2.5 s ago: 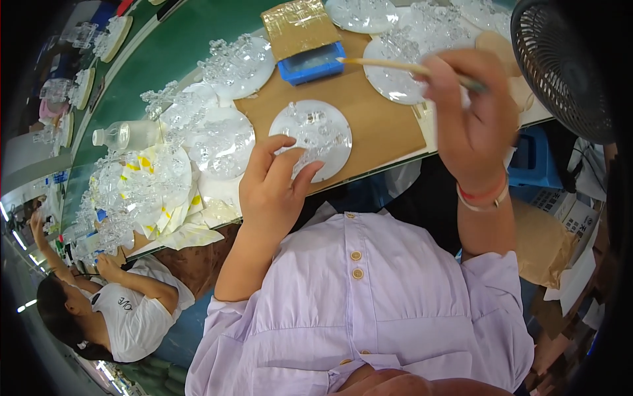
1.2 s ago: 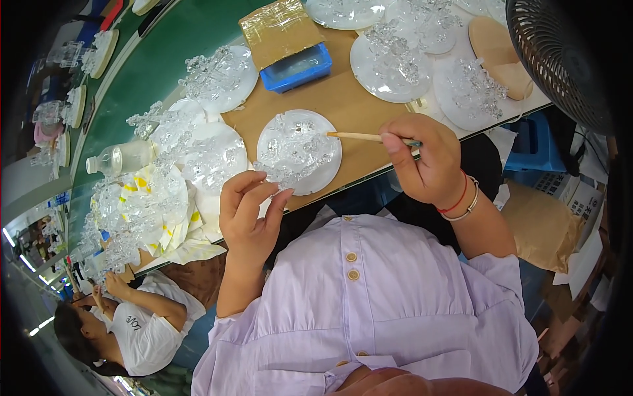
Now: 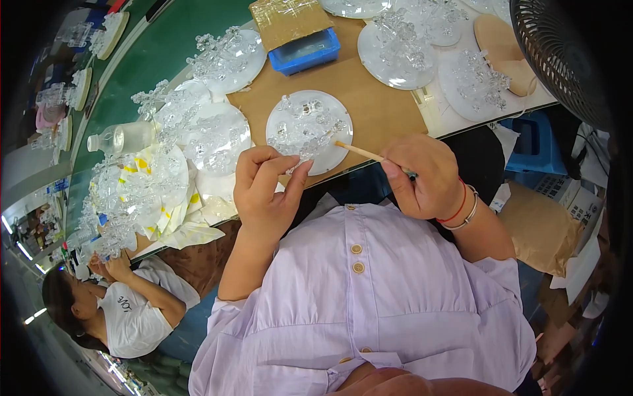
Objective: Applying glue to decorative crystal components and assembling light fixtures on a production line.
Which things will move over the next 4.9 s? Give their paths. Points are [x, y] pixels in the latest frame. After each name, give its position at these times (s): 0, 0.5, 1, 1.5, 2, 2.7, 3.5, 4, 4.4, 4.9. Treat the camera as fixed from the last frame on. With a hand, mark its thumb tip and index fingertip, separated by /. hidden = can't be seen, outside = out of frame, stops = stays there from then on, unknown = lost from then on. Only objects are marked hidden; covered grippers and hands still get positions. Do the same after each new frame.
wooden glue brush: [376, 157] [362, 181] [378, 173] [399, 135] [380, 187] [406, 168] [414, 143] [393, 100] [388, 101] [404, 111]
crystal cross ornament on white round base: [309, 132] [308, 137] [318, 133] [323, 135] [327, 137] [331, 138] [345, 127] [357, 123] [367, 125] [369, 126]
left hand: [305, 166]/[292, 160] [293, 176]/[294, 137] [327, 169]/[319, 135] [312, 161]/[311, 141] [327, 160]/[322, 149] [330, 159]/[329, 150] [339, 148]/[338, 141] [332, 153]/[332, 142] stops
right hand: [389, 159]/[389, 157] [377, 186]/[380, 187] [393, 179]/[394, 180] [416, 135]/[419, 130] [396, 190]/[396, 191] [419, 169]/[422, 169] [428, 136]/[431, 136] [397, 102]/[406, 97] [383, 103]/[395, 96] [402, 113]/[412, 110]

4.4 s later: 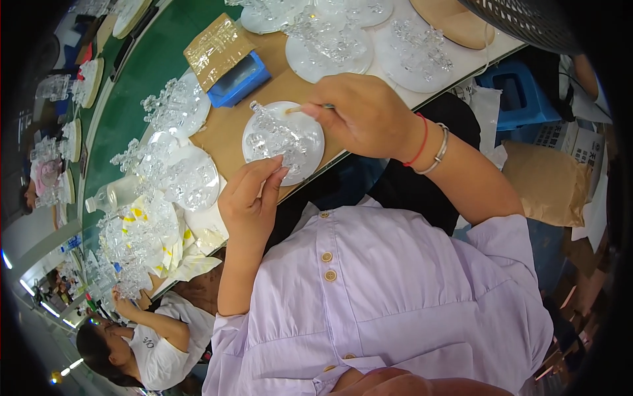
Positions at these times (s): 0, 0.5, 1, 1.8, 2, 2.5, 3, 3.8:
wooden glue brush: [309, 108] [328, 111] [351, 137] [347, 174] [402, 152] [428, 113] [371, 108] [240, 76]
crystal cross ornament on white round base: [283, 142] [285, 142] [283, 142] [281, 143] [286, 140] [182, 98] [153, 37] outside
crystal cross ornament on white round base: [179, 106] [179, 106] [179, 106] [179, 106] [179, 106] [179, 106] [179, 106] [139, 117]
left hand: [282, 170]/[277, 160] [281, 169]/[275, 160] [289, 163]/[284, 156] [292, 163]/[286, 154] [279, 159]/[272, 139] [121, 77]/[130, 65] [139, 32]/[136, 20] [96, 123]/[97, 112]
right hand: [305, 111]/[314, 100] [327, 114]/[336, 107] [362, 138]/[366, 134] [357, 178]/[362, 179] [433, 151]/[431, 151] [497, 168]/[490, 138] [433, 183]/[428, 154] [252, 76]/[248, 66]

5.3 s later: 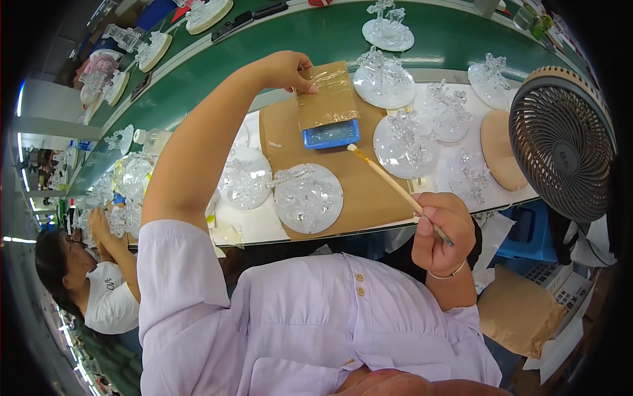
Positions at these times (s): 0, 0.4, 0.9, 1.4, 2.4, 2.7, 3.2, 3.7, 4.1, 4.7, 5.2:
wooden glue brush: [401, 191] [399, 192] [382, 177] [374, 175] [376, 173] [380, 171] [370, 148] [372, 141] [373, 153] [373, 157] [365, 135]
crystal cross ornament on white round base: [121, 139] [121, 139] [121, 139] [121, 139] [121, 139] [121, 139] [121, 139] [121, 139] [191, 92] [256, 99] [269, 115]
left hand: [316, 93]/[309, 78] [313, 96]/[305, 75] [316, 96]/[308, 68] [318, 99]/[309, 70] [328, 90]/[327, 67] [330, 90]/[328, 67] [300, 69]/[304, 45] [187, 121]/[178, 105] [180, 87]/[176, 78] [231, 80]/[234, 73] [285, 195]/[281, 167]
right hand: [423, 215]/[430, 208] [422, 214]/[428, 209] [399, 190]/[401, 183] [386, 187]/[387, 182] [387, 187]/[390, 184] [388, 186]/[395, 181] [378, 156]/[383, 150] [382, 143]/[386, 138] [385, 155]/[388, 154] [382, 160]/[385, 158] [372, 132]/[378, 131]

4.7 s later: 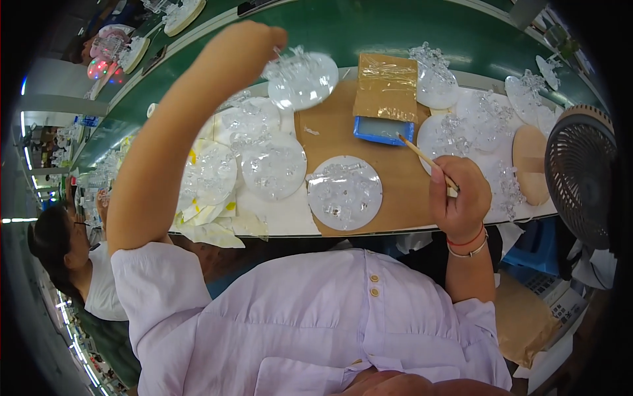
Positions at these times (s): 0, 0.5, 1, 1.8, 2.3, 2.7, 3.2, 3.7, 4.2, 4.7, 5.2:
wooden glue brush: [428, 160] [422, 136] [417, 135] [437, 148] [407, 248] [390, 237] [390, 213] [375, 205] [357, 217] [361, 201] [355, 189]
crystal cross ornament on white round base: [344, 192] [344, 192] [348, 194] [353, 185] stops
crystal cross ornament on white round base: [301, 79] [307, 98] stops
left hand: [270, 55]/[273, 47] [329, 189]/[328, 159] [328, 179]/[323, 169] [328, 176]/[327, 165] [317, 181]/[315, 164] [314, 183]/[313, 168] [317, 183]/[318, 169] [324, 182]/[324, 171] unknown
right hand: [436, 165]/[442, 164] [429, 134]/[435, 134] [425, 137]/[428, 129] [459, 153]/[462, 148] [419, 268]/[425, 262] [395, 256]/[403, 254] [402, 220]/[405, 216] [383, 206]/[388, 205] [361, 242]/[365, 243] [357, 206]/[369, 208] [357, 201]/[365, 203]

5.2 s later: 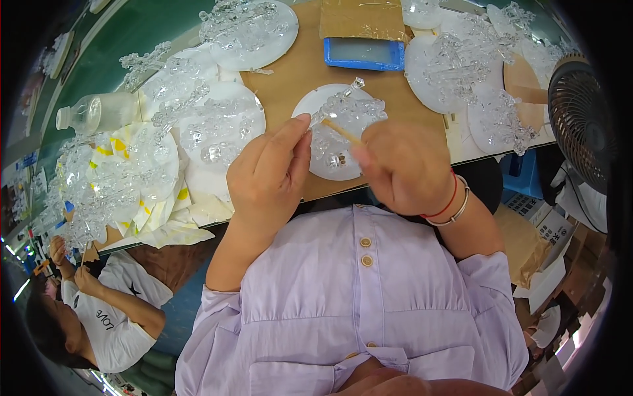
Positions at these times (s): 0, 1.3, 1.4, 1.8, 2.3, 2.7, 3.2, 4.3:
wooden glue brush: [348, 137] [388, 154] [391, 149] [408, 127] [431, 147] [439, 81] [409, 61] [390, 158]
left hand: [305, 133]/[307, 117] [300, 135]/[304, 118] [299, 136]/[303, 118] [301, 135]/[305, 120] [303, 134]/[305, 119] [285, 138]/[283, 122] [290, 137]/[285, 121] [290, 135]/[286, 121]
right hand: [352, 152]/[368, 153] [392, 173]/[405, 177] [397, 162]/[413, 165] [432, 130]/[434, 126] [454, 155]/[457, 158] [453, 88]/[463, 87] [418, 62]/[428, 61] [410, 180]/[420, 182]

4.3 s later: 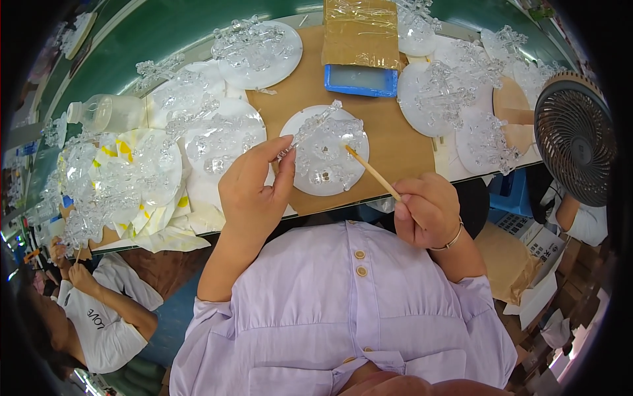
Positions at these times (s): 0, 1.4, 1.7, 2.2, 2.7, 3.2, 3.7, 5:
wooden glue brush: [380, 178] [390, 137] [397, 135] [417, 161] [415, 187] [395, 198] [405, 190] [395, 217]
crystal cross ornament on white round base: [324, 148] [328, 148] [329, 149] [326, 147] [324, 147] [325, 147] [326, 150] [335, 156]
left hand: [289, 153]/[287, 140] [291, 153]/[292, 139] [284, 154]/[282, 141] [281, 148]/[268, 138] [280, 144]/[266, 140] [281, 144]/[267, 138] [282, 154]/[268, 150] [297, 169]/[260, 119]
right hand: [398, 199]/[407, 201] [390, 139]/[394, 130] [398, 137]/[405, 130] [424, 169]/[431, 163] [422, 197]/[429, 194] [404, 214]/[416, 215] [415, 208]/[426, 207] [399, 233]/[410, 235]

